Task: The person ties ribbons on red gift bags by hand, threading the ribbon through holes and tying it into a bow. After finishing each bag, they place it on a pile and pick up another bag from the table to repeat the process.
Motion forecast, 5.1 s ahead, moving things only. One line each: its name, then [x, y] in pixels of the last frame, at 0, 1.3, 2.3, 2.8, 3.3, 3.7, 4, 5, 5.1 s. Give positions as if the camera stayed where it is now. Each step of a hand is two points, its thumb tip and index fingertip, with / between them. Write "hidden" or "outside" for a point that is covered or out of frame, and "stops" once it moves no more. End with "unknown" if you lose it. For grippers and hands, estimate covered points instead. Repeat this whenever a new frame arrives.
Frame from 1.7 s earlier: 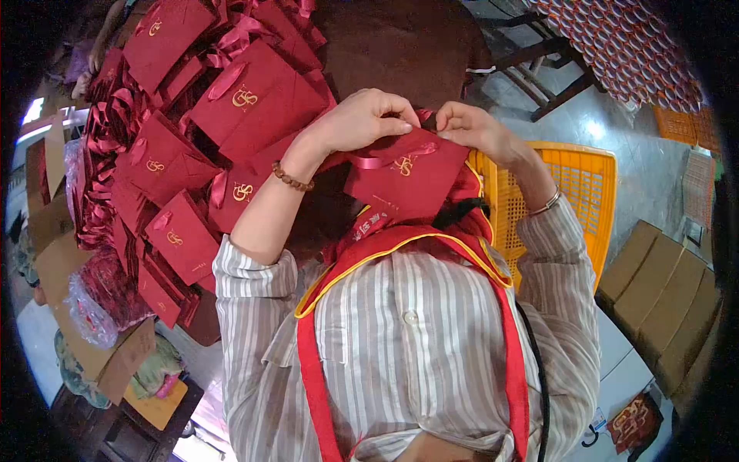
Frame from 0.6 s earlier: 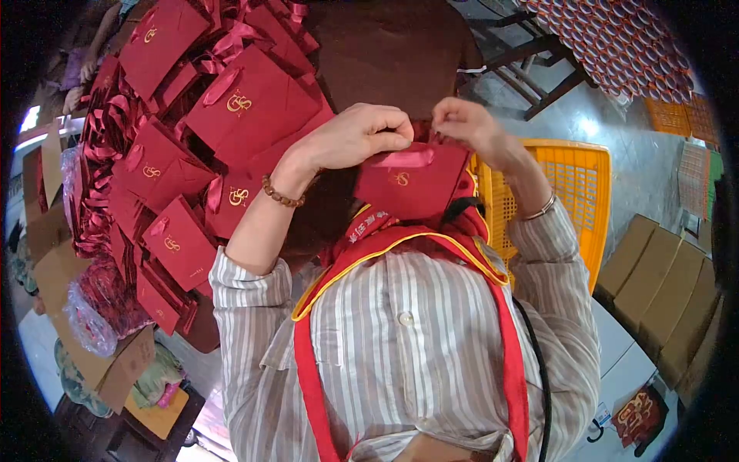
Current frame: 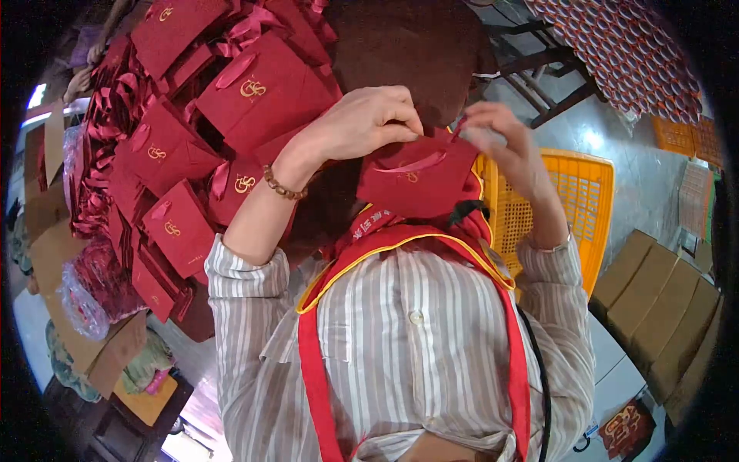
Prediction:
small red gift bag with gold logo: [416, 176] [390, 195] [391, 189] [390, 189] [410, 187] [414, 178] [434, 181] [444, 182] [438, 189]
red satin ribbon: [421, 163] [403, 210] [392, 173] [387, 171] [408, 161] [410, 145] [407, 144] [439, 182] hidden
left hand: [411, 136]/[413, 128] [412, 144]/[414, 122] [349, 144]/[371, 126] [365, 120]/[374, 97] [379, 169]/[390, 155] [416, 220]/[435, 197] [407, 207]/[428, 192] [412, 191]/[426, 183] [405, 191]/[413, 186]
right hand: [472, 136]/[470, 121] [440, 184]/[421, 173] [432, 180]/[422, 160] [427, 180]/[415, 161] [454, 134]/[433, 133] [443, 191]/[438, 183] [428, 158]/[413, 134] [484, 208]/[483, 209] [494, 169]/[462, 172]

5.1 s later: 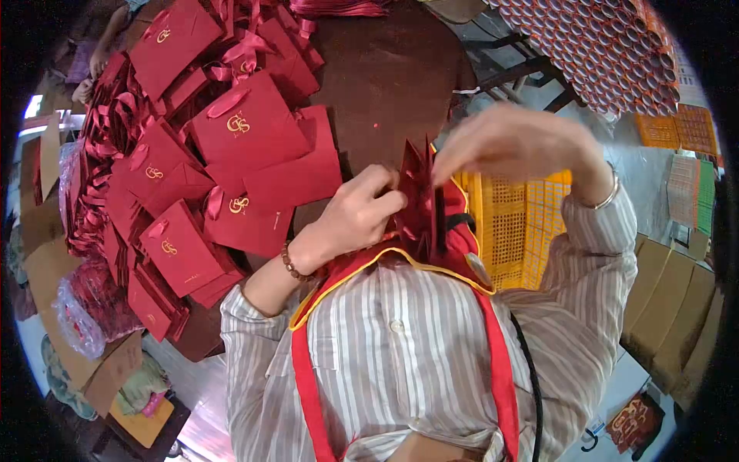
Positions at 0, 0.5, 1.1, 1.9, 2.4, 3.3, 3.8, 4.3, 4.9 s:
small red gift bag with gold logo: [421, 202] [408, 191] [415, 197] [373, 195] [399, 172] [413, 155] [408, 158] [397, 166] [391, 169]
red satin ribbon: hidden hidden hidden hidden hidden hidden [306, 53] [318, 153] [338, 175]
left hand: [391, 205]/[398, 200] [394, 140]/[393, 140] [371, 161]/[378, 138] [178, 222]/[176, 213] [353, 58]/[357, 50] [383, 1]/outside [214, 59]/[226, 54] [334, 128]/[335, 128] [350, 143]/[348, 145]
right hand: [472, 179]/[442, 183] [433, 179]/[423, 163] [400, 172]/[405, 161] [359, 166]/[365, 162] [377, 148]/[386, 140] [394, 127]/[400, 126] [396, 131]/[401, 134] [382, 129]/[384, 136] [370, 133]/[375, 138]

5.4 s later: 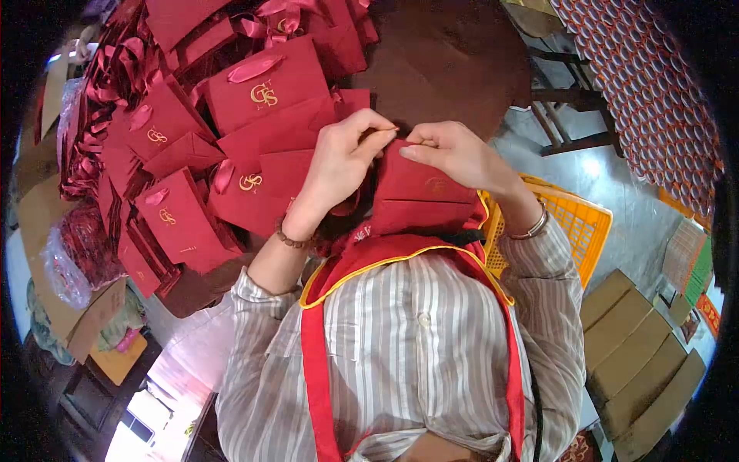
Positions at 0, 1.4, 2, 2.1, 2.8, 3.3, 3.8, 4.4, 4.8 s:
red satin ribbon: [349, 206] hidden [353, 135] [351, 134] [350, 133] [349, 138] stops
left hand: [387, 135]/[387, 133] [398, 141]/[398, 134] [402, 160]/[403, 148] [400, 157]/[399, 145] [396, 154]/[393, 147] [401, 153]/[399, 146] [399, 157]/[399, 153] stops
right hand: [407, 152]/[410, 156] [430, 164]/[429, 160] [423, 149]/[430, 154] [419, 147]/[424, 153] [417, 151]/[422, 153] [425, 141]/[421, 152] [420, 146]/[418, 151] [429, 157]/[422, 148] [426, 161]/[418, 155]

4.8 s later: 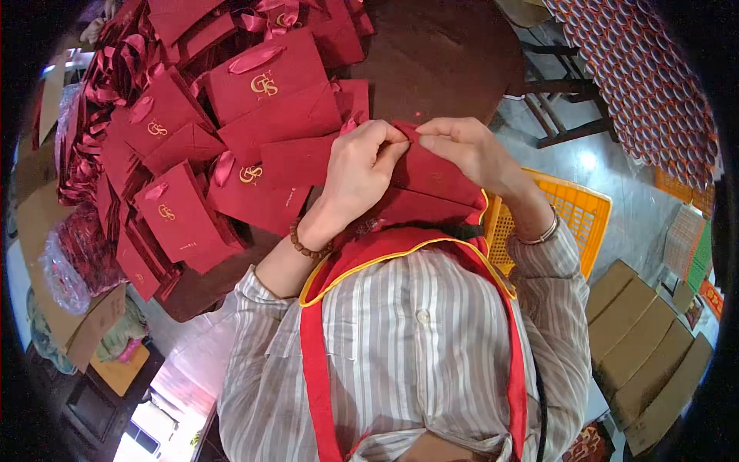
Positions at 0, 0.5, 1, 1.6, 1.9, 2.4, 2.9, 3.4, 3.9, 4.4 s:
red satin ribbon: [348, 125] [346, 132] [346, 136] [348, 134] [388, 138] [347, 133] stops

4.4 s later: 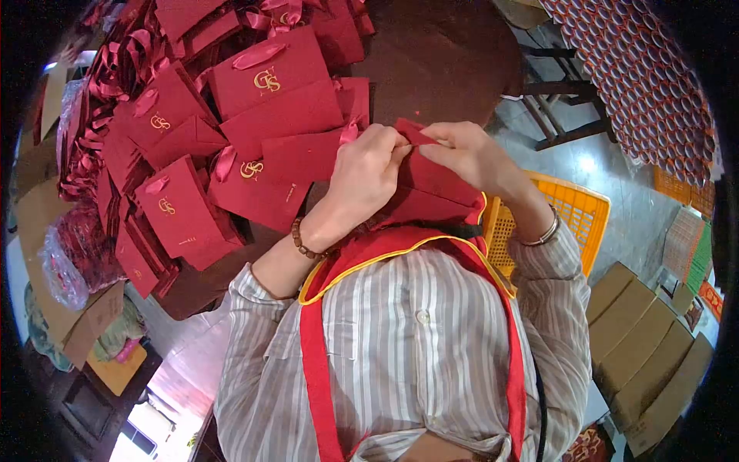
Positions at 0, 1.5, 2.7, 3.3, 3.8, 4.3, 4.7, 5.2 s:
left hand: [402, 148]/[399, 145] [404, 140]/[401, 134] [405, 146]/[400, 143] [396, 161]/[406, 157] [402, 156]/[404, 153] [404, 146]/[403, 141] [407, 148]/[406, 144] [405, 157]/[407, 154]

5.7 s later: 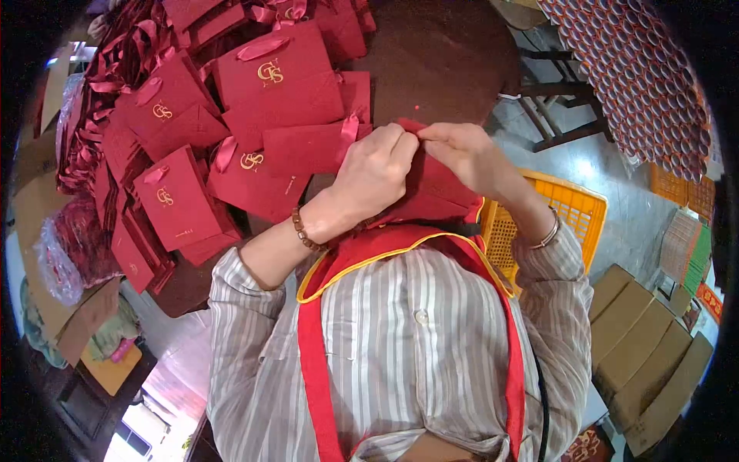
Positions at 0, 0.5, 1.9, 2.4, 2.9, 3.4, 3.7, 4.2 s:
red satin ribbon: [349, 129] hidden [350, 126] [350, 129] [349, 132] [351, 128] [406, 158] [405, 168]
left hand: [399, 158]/[404, 150] [396, 131]/[395, 128] [405, 146]/[402, 142] [405, 151]/[399, 150] [409, 156]/[409, 150] [411, 144]/[411, 139] [410, 142]/[412, 135] [411, 150]/[401, 151]
right hand: [429, 147]/[422, 137] [442, 140]/[449, 132] [430, 156]/[416, 146] [431, 158]/[422, 144] [428, 158]/[418, 139] [430, 161]/[418, 139] [443, 150]/[425, 137] [424, 148]/[419, 154]

